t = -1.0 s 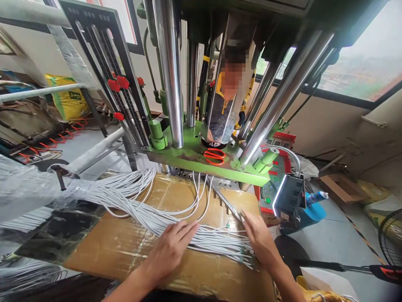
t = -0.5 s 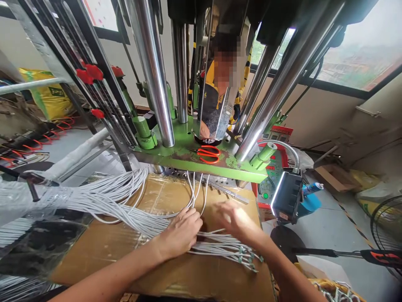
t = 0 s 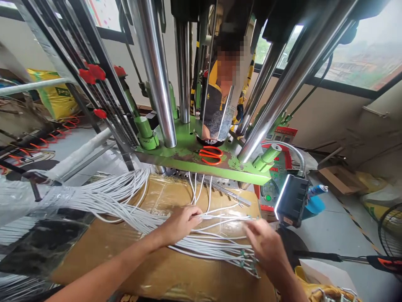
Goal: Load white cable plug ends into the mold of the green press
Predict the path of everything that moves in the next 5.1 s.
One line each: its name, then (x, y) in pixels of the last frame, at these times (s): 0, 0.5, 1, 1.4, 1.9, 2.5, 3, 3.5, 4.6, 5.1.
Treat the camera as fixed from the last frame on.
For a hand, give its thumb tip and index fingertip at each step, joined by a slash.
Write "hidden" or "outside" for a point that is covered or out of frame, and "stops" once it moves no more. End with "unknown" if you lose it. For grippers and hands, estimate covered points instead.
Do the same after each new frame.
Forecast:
metal plug fixture bar: (230, 194) (230, 194) (230, 194) (230, 194) (230, 194) (225, 204) (217, 222) (217, 221) (221, 225) (221, 224)
small bunch of white cables: (210, 218) (207, 257) (217, 252) (212, 241) (201, 240) (197, 248) (208, 258) (209, 256) (207, 242) (207, 240)
left hand: (202, 217)/(201, 223) (201, 270)/(204, 273) (226, 253)/(230, 261) (217, 232)/(224, 243) (214, 240)/(209, 255) (206, 250)/(209, 248) (209, 257)/(222, 257) (207, 256)/(222, 254) (207, 239)/(217, 240) (208, 237)/(218, 238)
right hand: (242, 228)/(239, 226) (223, 233)/(223, 242) (235, 223)/(227, 218) (234, 213)/(228, 212) (217, 227)/(212, 212) (238, 219)/(231, 212) (221, 247)/(220, 222) (221, 247)/(221, 223) stops

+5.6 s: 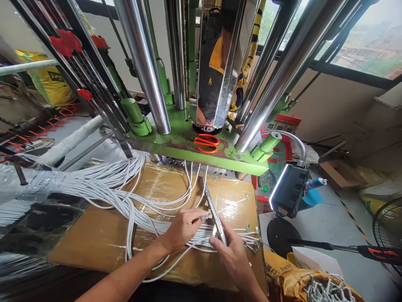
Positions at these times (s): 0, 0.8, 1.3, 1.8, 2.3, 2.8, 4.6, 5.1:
metal plug fixture bar: (215, 216) (216, 214) (219, 212) (219, 211) (221, 212) (221, 212) (230, 213) (230, 213)
small bunch of white cables: (194, 183) (194, 183) (194, 183) (194, 183) (194, 183) (194, 183) (190, 170) (186, 167)
small bunch of white cables: (199, 221) (199, 222) (199, 218) (198, 217) (195, 212) (198, 215) (208, 220) (208, 220)
left hand: (200, 219)/(210, 218) (204, 221)/(210, 218) (204, 214)/(212, 213) (203, 211)/(214, 211) (201, 199)/(196, 193) (206, 203)/(211, 204) (194, 176)/(191, 161) (192, 170)/(191, 165)
right hand: (211, 237)/(216, 214) (213, 234)/(215, 212) (218, 237)/(221, 214) stops

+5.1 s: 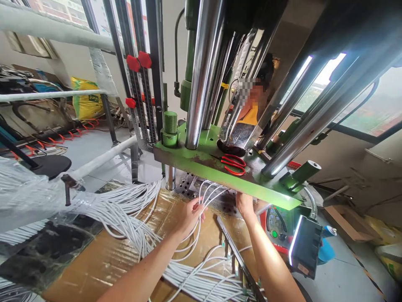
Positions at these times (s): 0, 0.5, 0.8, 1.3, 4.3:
metal plug fixture bar: (223, 189) (226, 203) (228, 215) (235, 235) (237, 226)
small bunch of white cables: (203, 201) (194, 188) (214, 211) (248, 278) hidden
small bunch of white cables: (210, 264) (210, 264) (210, 264) (210, 264) (205, 195)
left hand: (206, 204)/(204, 198) (195, 196)/(196, 200) (199, 214)/(199, 218) (212, 250)/(204, 257) (205, 182)/(202, 180)

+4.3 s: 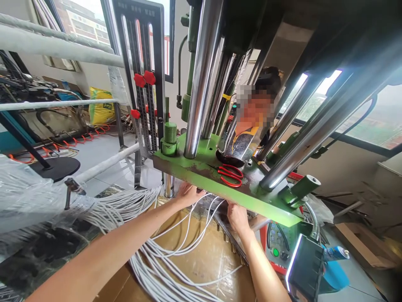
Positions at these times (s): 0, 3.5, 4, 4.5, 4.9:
metal plug fixture bar: (230, 235) (230, 235) (238, 248) (228, 224) (231, 231)
small bunch of white cables: (204, 204) (196, 226) stops
small bunch of white cables: hidden hidden hidden (191, 284) (191, 266)

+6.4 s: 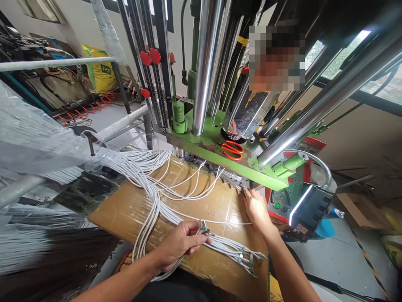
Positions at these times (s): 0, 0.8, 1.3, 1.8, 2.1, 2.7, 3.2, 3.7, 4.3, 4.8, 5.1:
metal plug fixture bar: (234, 182) (224, 207) stops
small bunch of white cables: (199, 232) (212, 236) (212, 238) (212, 238) (212, 238) (208, 222) (209, 219) (209, 221) (209, 217) (207, 211) (208, 213)
left hand: (210, 235)/(209, 235) (216, 238)/(224, 240) (213, 239)/(225, 237) (214, 240)/(226, 239) (212, 240)/(225, 238) (218, 220)/(213, 230) (214, 219)/(217, 221) (209, 221)/(221, 222) (217, 216)/(220, 217) (217, 208)/(217, 212) (213, 207)/(219, 210)
right hand: (247, 195)/(244, 186) (226, 230)/(228, 211) (225, 233)/(228, 213) (224, 233)/(226, 214) (225, 233)/(226, 215) (221, 232)/(228, 213) (220, 231)/(226, 213) (221, 232)/(225, 212) (223, 231)/(226, 209) stops

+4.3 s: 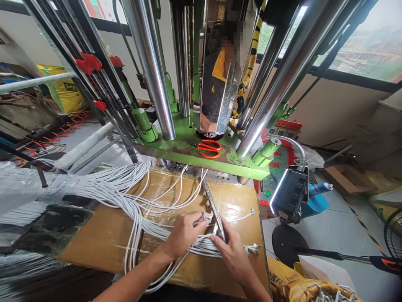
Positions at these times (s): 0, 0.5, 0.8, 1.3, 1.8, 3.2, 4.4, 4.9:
metal plug fixture bar: (214, 211) (214, 211) (215, 212) (214, 211) (215, 211) (224, 217) (225, 210) (225, 210)
small bunch of white cables: (191, 185) (191, 185) (191, 185) (191, 185) (191, 185) (191, 185) (192, 168) (190, 166)
left hand: (205, 220)/(209, 221) (204, 212)/(205, 216) (200, 212)/(208, 213) (203, 209)/(207, 212) (198, 203)/(202, 203) (206, 201)/(218, 193) (194, 172)/(193, 163) (196, 170)/(196, 166)
right hand: (213, 234)/(215, 211) (212, 234)/(216, 212) (212, 235)/(217, 211) (212, 233)/(215, 210) (212, 234)/(215, 210) (224, 241)/(222, 217) unknown

